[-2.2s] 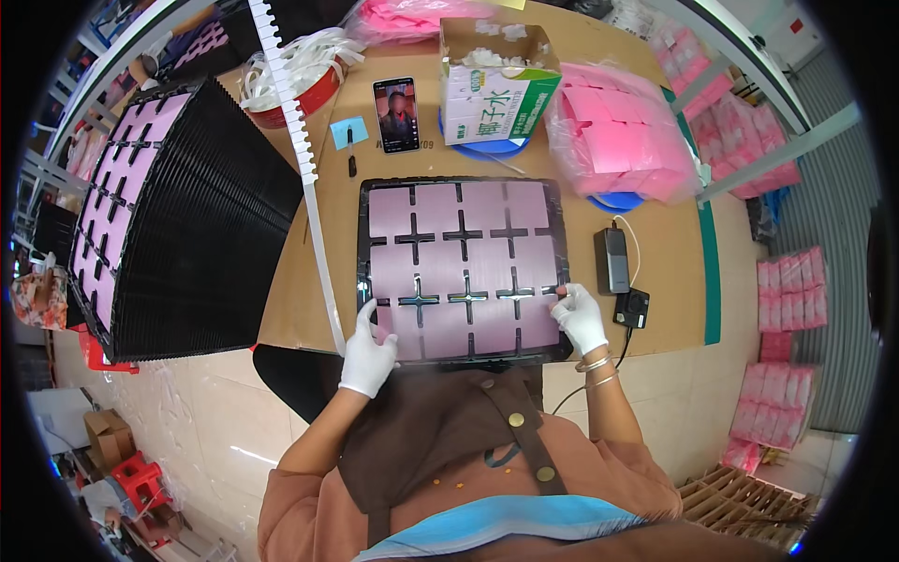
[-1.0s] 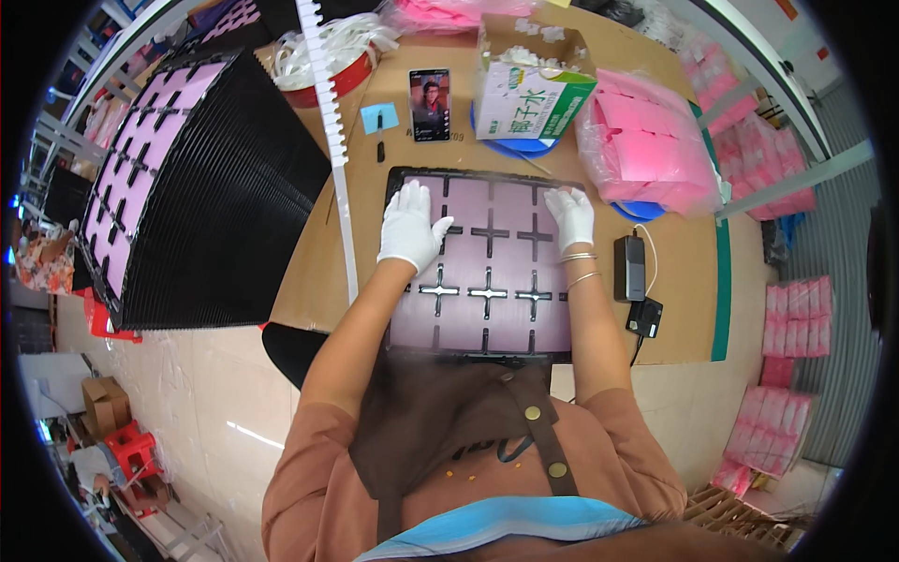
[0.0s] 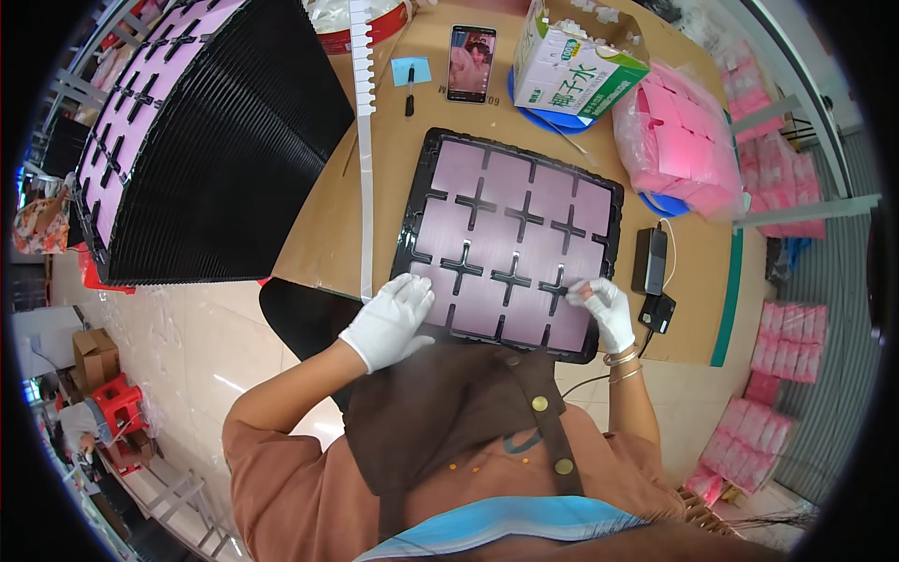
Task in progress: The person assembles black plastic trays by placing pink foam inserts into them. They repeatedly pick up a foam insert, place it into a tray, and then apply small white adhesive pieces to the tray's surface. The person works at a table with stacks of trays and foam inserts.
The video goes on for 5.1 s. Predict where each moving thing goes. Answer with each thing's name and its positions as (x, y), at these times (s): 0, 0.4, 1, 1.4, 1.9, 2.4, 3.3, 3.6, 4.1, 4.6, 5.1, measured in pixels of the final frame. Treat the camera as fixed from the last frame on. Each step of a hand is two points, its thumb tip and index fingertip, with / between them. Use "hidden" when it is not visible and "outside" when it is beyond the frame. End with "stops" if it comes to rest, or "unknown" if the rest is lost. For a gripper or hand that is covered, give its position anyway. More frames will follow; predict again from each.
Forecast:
black plastic tray: (511, 244) (515, 242) (492, 194) (139, 127) (162, 97) (137, 100) stops
pink foam insert: (511, 244) (515, 242) (492, 194) (136, 125) (158, 96) (134, 98) stops
long strip of white adhesive tabs: (365, 105) (365, 105) (365, 105) (365, 105) (365, 74) (385, 70) (404, 69) (384, 85) (393, 101) (386, 106) (387, 94)
left hand: (431, 337)/(431, 293) (419, 314)/(415, 287) (347, 308)/(319, 279) (79, 275)/(72, 262) (100, 229)/(90, 222) (190, 194)/(144, 178) (154, 144)/(143, 118) (159, 133)/(148, 104) (153, 135)/(146, 108) (155, 140)/(149, 108) (426, 135)/(435, 140)
right hand: (584, 292)/(582, 291) (592, 296)/(590, 300) (633, 263)/(625, 260) (410, 127)/(418, 107) (397, 127)/(394, 118) (427, 135)/(426, 131) (465, 143)/(461, 140) (447, 154)/(442, 151) (450, 162)/(446, 160) (444, 169)/(441, 162) (448, 172)/(445, 169)

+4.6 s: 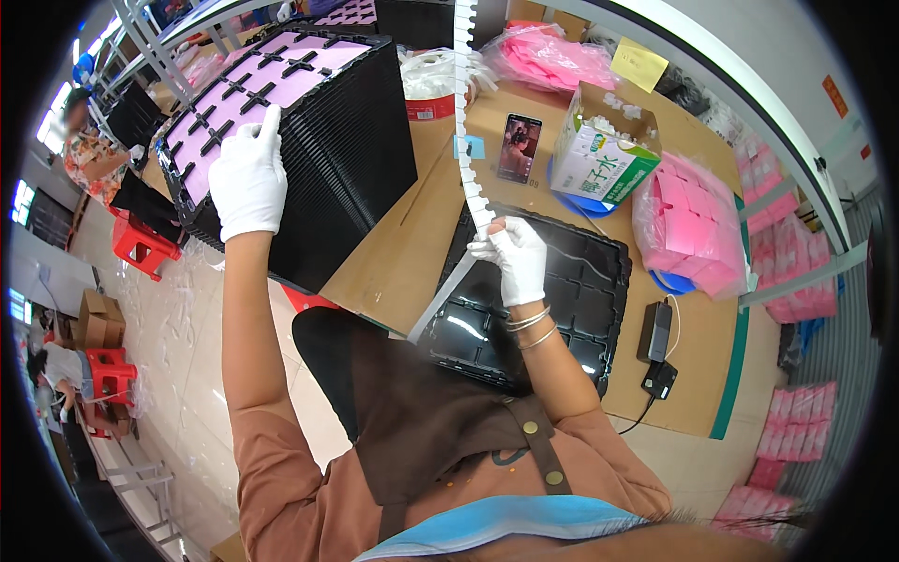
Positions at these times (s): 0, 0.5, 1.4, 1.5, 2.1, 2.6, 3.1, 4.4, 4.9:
long strip of white adhesive tabs: (466, 169) (469, 161) (429, 155) (432, 149) (444, 149) (474, 146) (470, 150) (456, 140) (469, 135)
small white adhesive tab: hidden (485, 232) (500, 222) stops
small white adhesive tab: hidden hidden hidden hidden hidden (519, 216) (610, 257) stops
left hand: (273, 139)/(275, 111) (484, 199)/(488, 205) (438, 183)/(445, 184) (439, 177)/(448, 177) (451, 182)/(461, 181) (487, 170)/(491, 176) (478, 177)/(478, 186) (468, 158)/(473, 165) (466, 140)/(472, 144)
right hand: (492, 228)/(490, 223) (495, 231)/(493, 229) (482, 213)/(488, 217) (422, 260)/(440, 260) (480, 219)/(489, 210) (529, 218)/(535, 218) (608, 256)/(619, 247) (478, 221)/(487, 211) (516, 196)/(524, 194)

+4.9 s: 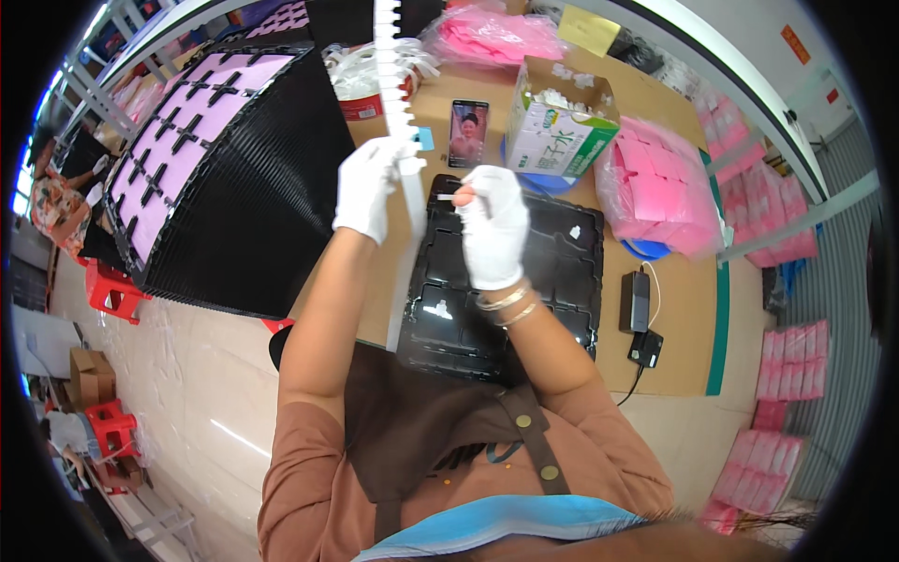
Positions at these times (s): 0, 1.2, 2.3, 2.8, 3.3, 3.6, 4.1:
long strip of white adhesive tabs: (403, 133) (365, 147) stops
small white adhesive tab: (575, 232) (575, 232) (570, 256) (573, 253) (569, 215) (587, 96) hidden
small white adhesive tab: (445, 197) (561, 335) hidden hidden hidden hidden hidden
left hand: (399, 141)/(407, 143) (413, 334)/(400, 309) (408, 358)/(390, 327) (411, 360)/(393, 333) (412, 362)/(392, 336) (418, 350)/(399, 324) (420, 353)/(400, 326)
right hand: (461, 194)/(468, 191) (568, 329)/(571, 327) (575, 256)/(574, 255) (579, 252)/(578, 252) (581, 212)/(579, 213) (601, 87)/(602, 89) (471, 228)/(465, 222)

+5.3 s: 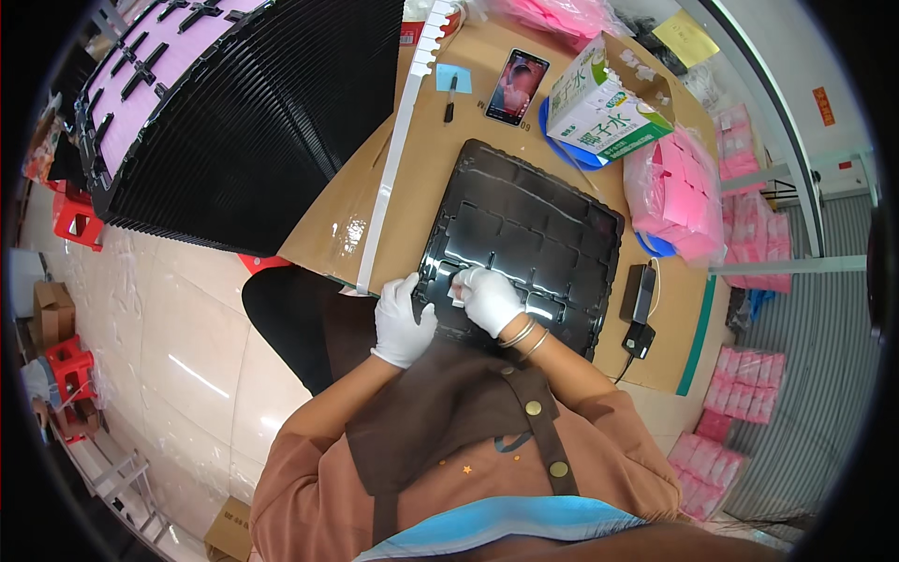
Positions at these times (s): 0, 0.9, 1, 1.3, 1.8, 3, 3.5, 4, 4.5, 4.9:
pink foam insert: hidden hidden hidden hidden hidden (680, 184) (691, 201) (558, 233) (547, 214) (525, 240)
left hand: (429, 308)/(413, 275) (426, 306)/(411, 274) (426, 306)/(411, 274) (426, 307)/(410, 276) (425, 305)/(411, 274) (438, 277)/(432, 246) (533, 257)/(539, 250) (513, 235)/(516, 231) (501, 240)/(510, 192) (457, 260)/(442, 220)
right hand: (465, 292)/(457, 288) (470, 271)/(465, 272) (465, 280)/(461, 280) (456, 284)/(459, 284) (457, 274)/(461, 275) (667, 193)/(668, 199) (709, 203)/(705, 202) (610, 244)/(623, 234) (582, 258)/(600, 254) (587, 299)/(587, 304)

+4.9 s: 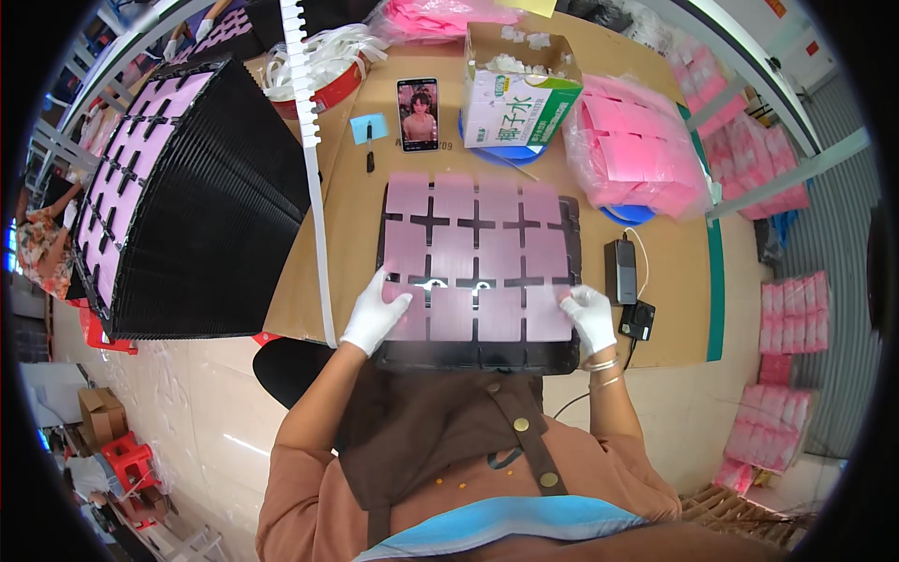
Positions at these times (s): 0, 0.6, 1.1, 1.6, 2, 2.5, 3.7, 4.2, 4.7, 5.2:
black plastic tray: (478, 278) (478, 278) (478, 278) (478, 278) (478, 278) (463, 264) (137, 165) (141, 165) (125, 175) (125, 175)
pink foam insert: (475, 257) (480, 277) (481, 276) (481, 276) (481, 276) (463, 263) (134, 163) (138, 164) (122, 174) (122, 174)
long strip of white adhesive tabs: (309, 138) (309, 138) (309, 138) (309, 138) (309, 138) (309, 138) (309, 138) (309, 138) (309, 138) (324, 112)
left hand: (407, 297)/(389, 263) (399, 315)/(377, 282) (452, 247)/(433, 212) (446, 271)/(422, 227) (403, 371)/(400, 333) (347, 338)/(325, 315) (98, 277)/(99, 271) (102, 289)/(99, 279) (253, 213)/(242, 174) (328, 137)/(336, 144)
right hand: (560, 296)/(562, 301) (565, 319)/(567, 333) (555, 215)/(548, 214) (565, 217)/(559, 222) (567, 315)/(569, 320) (602, 295)/(589, 297) (471, 293)/(467, 292) (463, 292)/(460, 291) (468, 294)/(465, 292) (506, 42)/(505, 11)

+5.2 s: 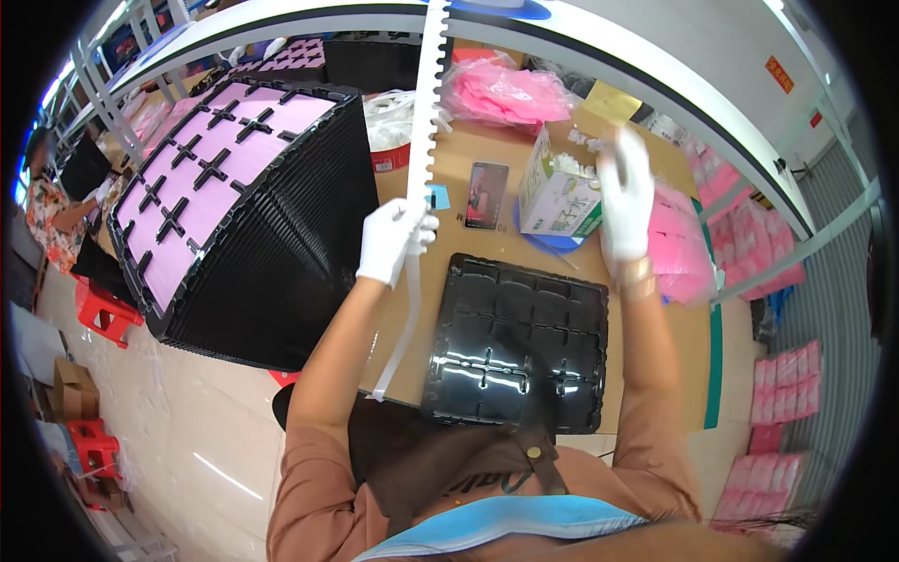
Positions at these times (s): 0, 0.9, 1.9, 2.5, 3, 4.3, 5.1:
long strip of white adhesive tabs: (420, 176) (432, 220) (411, 239) (437, 242) (386, 240) (430, 254) (435, 251)
small white adhesive tab: hidden hidden hidden (432, 370) (486, 272) (484, 283) (484, 283)
small white adhesive tab: hidden hidden hidden hidden hidden (438, 373) (587, 311)
left hand: (427, 202)/(430, 210) (413, 378)/(418, 386) (368, 398)/(374, 399) (400, 338)/(410, 333) (404, 337)/(411, 334) (417, 354)/(423, 351) (440, 345)/(447, 348)
right hand: (602, 161)/(607, 135) outside (545, 118)/(543, 95) (436, 365)/(436, 363) (486, 275)/(495, 264) (441, 367)/(442, 364) (530, 325)/(536, 312)

